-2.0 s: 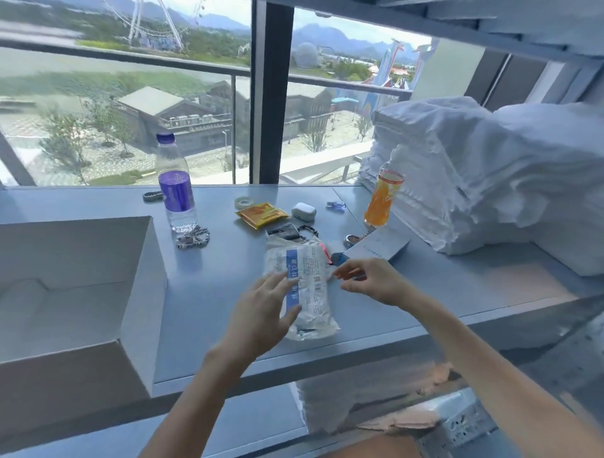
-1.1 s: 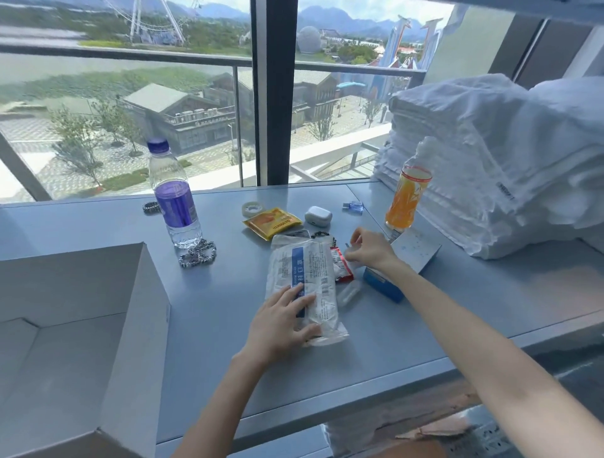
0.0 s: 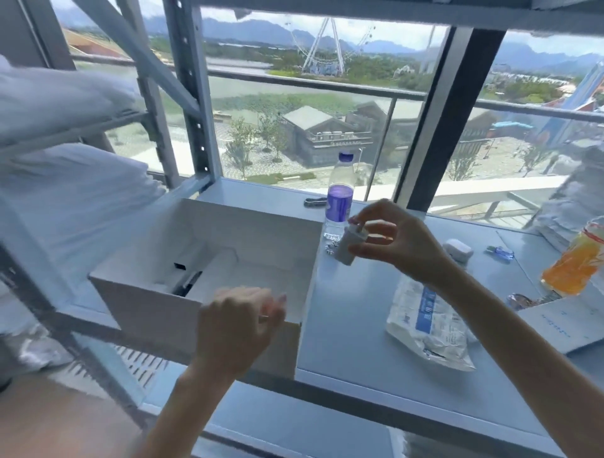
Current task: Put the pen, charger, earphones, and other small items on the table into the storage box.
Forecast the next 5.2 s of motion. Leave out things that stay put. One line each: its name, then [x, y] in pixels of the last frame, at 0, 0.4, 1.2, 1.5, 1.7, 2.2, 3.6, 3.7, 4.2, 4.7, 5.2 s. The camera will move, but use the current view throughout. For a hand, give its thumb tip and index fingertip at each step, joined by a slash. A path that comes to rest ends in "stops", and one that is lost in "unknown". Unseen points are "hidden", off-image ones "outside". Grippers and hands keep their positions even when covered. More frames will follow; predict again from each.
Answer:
white charger plug: [349, 244] [241, 220] [201, 257] [203, 251] stops
white and blue mask packet: [429, 318] [429, 318] [429, 318] [429, 318] [429, 318] [429, 318] [404, 293] [403, 294] [386, 288] stops
left hand: [284, 292]/[263, 319] [200, 286]/[166, 300] [157, 287]/[120, 292] [158, 286]/[122, 291] [154, 285]/[127, 295] [260, 306]/[252, 315] [386, 330]/[396, 307] [385, 330]/[394, 305] [417, 332]/[396, 305] [423, 327]/[409, 303] [411, 319]/[410, 312]
right hand: [349, 250]/[356, 225] [235, 236]/[241, 214] [212, 267]/[206, 247] [204, 259]/[204, 242] [203, 250]/[204, 235] [315, 259]/[313, 252] [489, 321]/[473, 306] [490, 312]/[476, 298] [480, 294]/[477, 287] [455, 252]/[454, 247] [450, 262]/[457, 245]

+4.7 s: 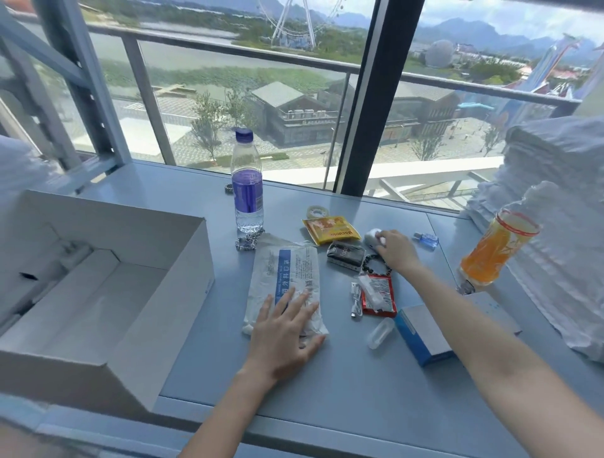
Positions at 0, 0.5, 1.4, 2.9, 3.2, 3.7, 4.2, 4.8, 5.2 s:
white earbuds case: [375, 238] [366, 242] [118, 240] [44, 250] [53, 250] [45, 246] [57, 257] stops
white and blue mask packet: [284, 286] [286, 288] [258, 307] stops
left hand: [323, 333]/[317, 303] [308, 325]/[312, 315] outside/[13, 321] outside outside outside outside [113, 324]/[148, 304] [147, 340]/[178, 309]
right hand: [377, 242]/[378, 236] [361, 256]/[370, 237] [94, 260]/[101, 227] [47, 230]/[28, 235] [54, 247]/[40, 234] [41, 236]/[45, 227] [105, 238]/[94, 221] [267, 288]/[263, 272] [304, 289]/[300, 279]

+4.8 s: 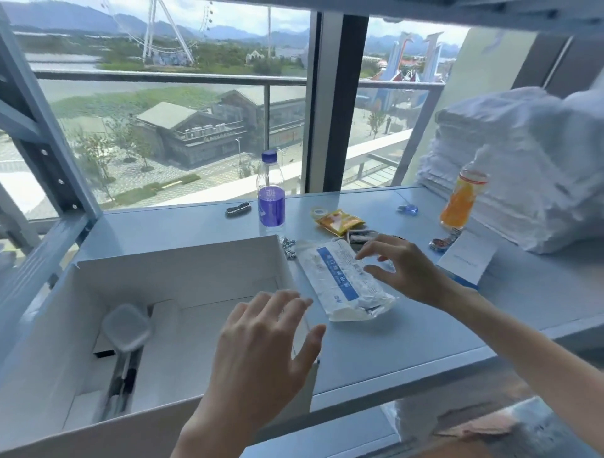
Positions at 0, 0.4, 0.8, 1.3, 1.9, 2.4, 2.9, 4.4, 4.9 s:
white earbuds case: [126, 327] [126, 327] [126, 327] [131, 328] [113, 318] [111, 313] [106, 319] [110, 311] [110, 311]
left hand: [319, 324]/[310, 308] [332, 332]/[321, 308] [166, 364]/[155, 356] [62, 395]/[87, 388] [64, 392]/[91, 387] [67, 395]/[94, 391] [65, 398]/[95, 392] [236, 336]/[226, 330] [233, 333]/[225, 321]
right hand: [363, 271]/[356, 260] [375, 267]/[369, 260] [227, 272]/[213, 266] [135, 343]/[104, 316] [119, 326]/[118, 306] [115, 313]/[108, 294] [106, 317]/[111, 308] [233, 220]/[233, 217] [233, 224]/[228, 221]

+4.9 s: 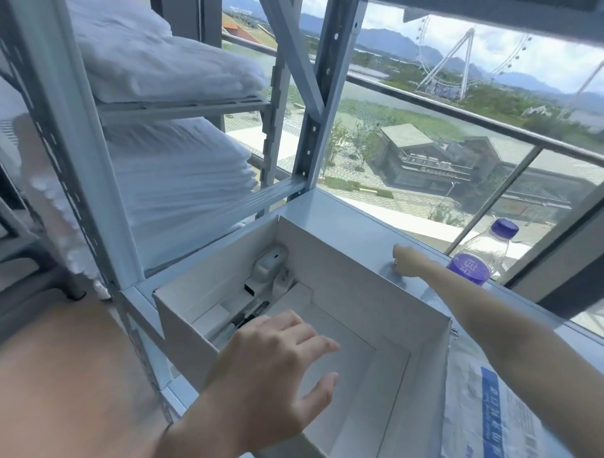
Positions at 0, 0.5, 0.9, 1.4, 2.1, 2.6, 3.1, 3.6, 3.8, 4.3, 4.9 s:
silver chain bracelet: hidden [355, 214] [252, 302] [246, 313] [243, 318] stops
dark beaded bracelet: hidden hidden hidden hidden outside outside outside outside outside outside [376, 323]
white and blue mask packet: [493, 408] [493, 408] [493, 408] [493, 408] [493, 408] [493, 408] [480, 417] outside outside outside outside
left hand: [338, 383]/[339, 360] [211, 303]/[223, 284] [198, 304]/[227, 274] [200, 304]/[229, 283] [295, 359]/[301, 344] outside outside outside outside outside outside/[349, 438]
right hand: [402, 264]/[399, 257] [363, 209]/[353, 197] [259, 299]/[249, 290] [270, 299]/[260, 292] [373, 325]/[364, 316] outside outside outside outside outside [397, 304]/[389, 298]

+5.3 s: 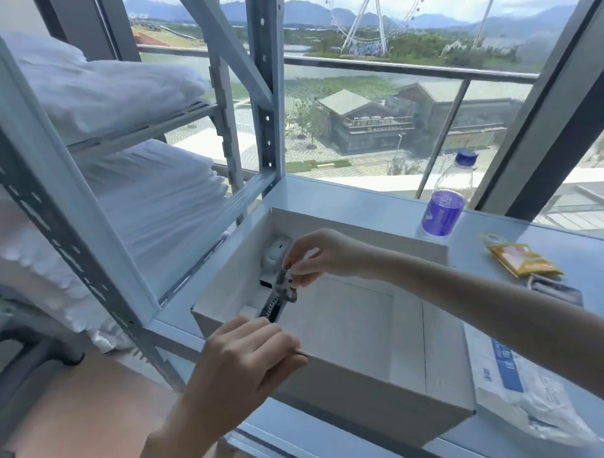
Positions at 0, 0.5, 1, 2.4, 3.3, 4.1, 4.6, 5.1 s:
dark beaded bracelet: [287, 285] [276, 300] [276, 300] [276, 300] [276, 300] [276, 300] hidden hidden
silver chain necklace: [439, 267] [439, 267] [439, 267] [489, 222] [281, 254] [268, 270] [277, 290] [272, 308]
left hand: [306, 343]/[288, 350] [320, 348]/[298, 358] [514, 369]/[465, 323] [490, 359]/[459, 338] [251, 316]/[250, 329] stops
right hand: [294, 269]/[290, 269] [317, 253]/[311, 248] [519, 283]/[509, 276] [507, 199]/[509, 192] [280, 233]/[276, 227] [278, 250]/[272, 247] [288, 267]/[281, 267] [284, 302]/[278, 302]

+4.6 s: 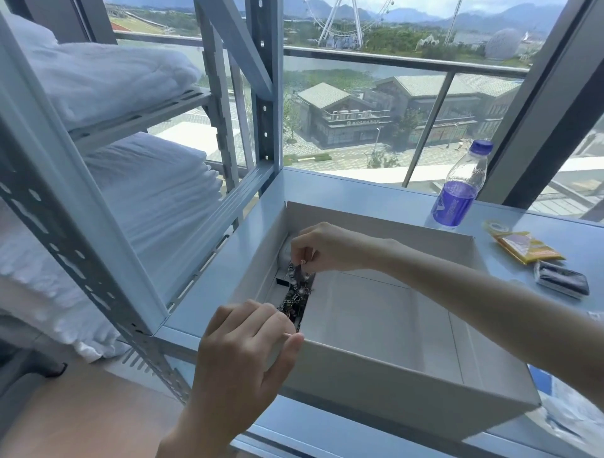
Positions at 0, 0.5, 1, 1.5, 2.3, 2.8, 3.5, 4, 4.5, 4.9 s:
silver chain necklace: [296, 288] [292, 307] [298, 292] [298, 292] [298, 292] [298, 292] [298, 292] hidden hidden hidden
white and blue mask packet: [563, 401] [563, 401] [563, 401] [563, 401] [563, 401] [563, 401] [570, 373] [506, 355] [498, 349] [501, 352]
left hand: [295, 321]/[288, 336] [295, 321]/[288, 336] [295, 321]/[288, 335] [295, 322]/[287, 335] [367, 336]/[344, 331] [561, 423]/[539, 367] outside [581, 386]/[548, 359] [588, 378]/[582, 366] [589, 376]/[586, 371]
right hand: [309, 263]/[302, 264] [309, 301]/[300, 301] [309, 268]/[293, 255] [314, 267]/[284, 255] [359, 260]/[331, 244] [592, 401]/[576, 363] outside outside outside outside

